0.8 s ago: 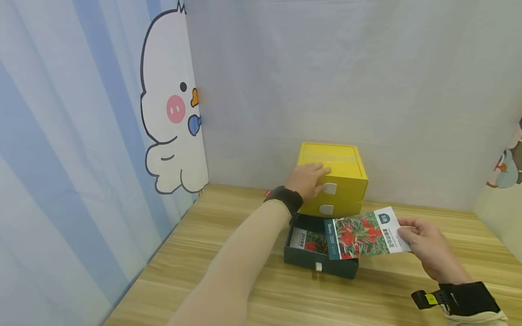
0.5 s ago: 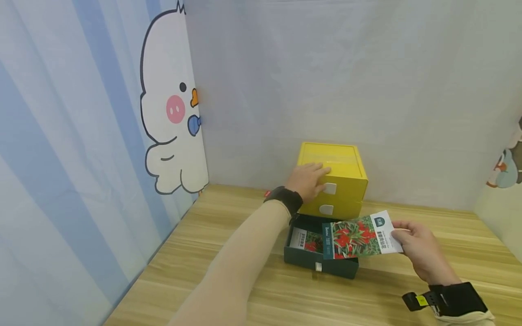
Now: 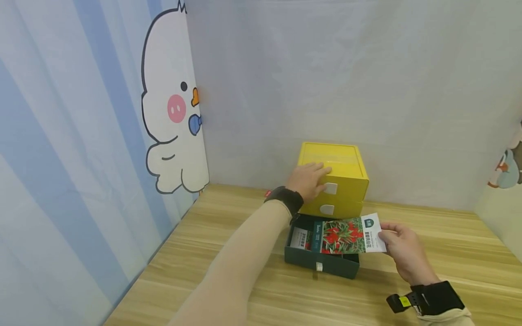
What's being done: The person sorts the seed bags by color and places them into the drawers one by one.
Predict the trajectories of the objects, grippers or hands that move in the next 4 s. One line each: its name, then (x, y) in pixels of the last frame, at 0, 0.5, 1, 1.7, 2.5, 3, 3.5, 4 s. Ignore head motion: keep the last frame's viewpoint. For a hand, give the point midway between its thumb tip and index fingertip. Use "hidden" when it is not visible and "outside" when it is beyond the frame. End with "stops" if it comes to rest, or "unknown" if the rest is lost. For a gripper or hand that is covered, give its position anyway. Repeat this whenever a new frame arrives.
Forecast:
red chili pepper seed packet: (349, 235) (337, 237) (327, 236) (322, 236) stops
right hand: (369, 223) (356, 225) (346, 226) (337, 230) (332, 232) (317, 254) (313, 268) (318, 263)

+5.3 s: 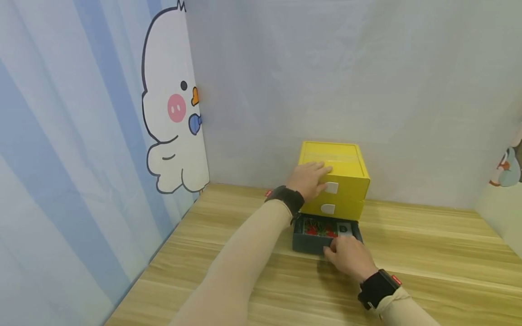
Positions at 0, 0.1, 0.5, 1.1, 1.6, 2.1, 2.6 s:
dark green drawer with white pull tab: (326, 237) (326, 237) (327, 233) (326, 230) (326, 227) stops
right hand: (323, 250) (323, 249) (322, 245) (320, 238) (319, 234) (320, 230) (320, 229)

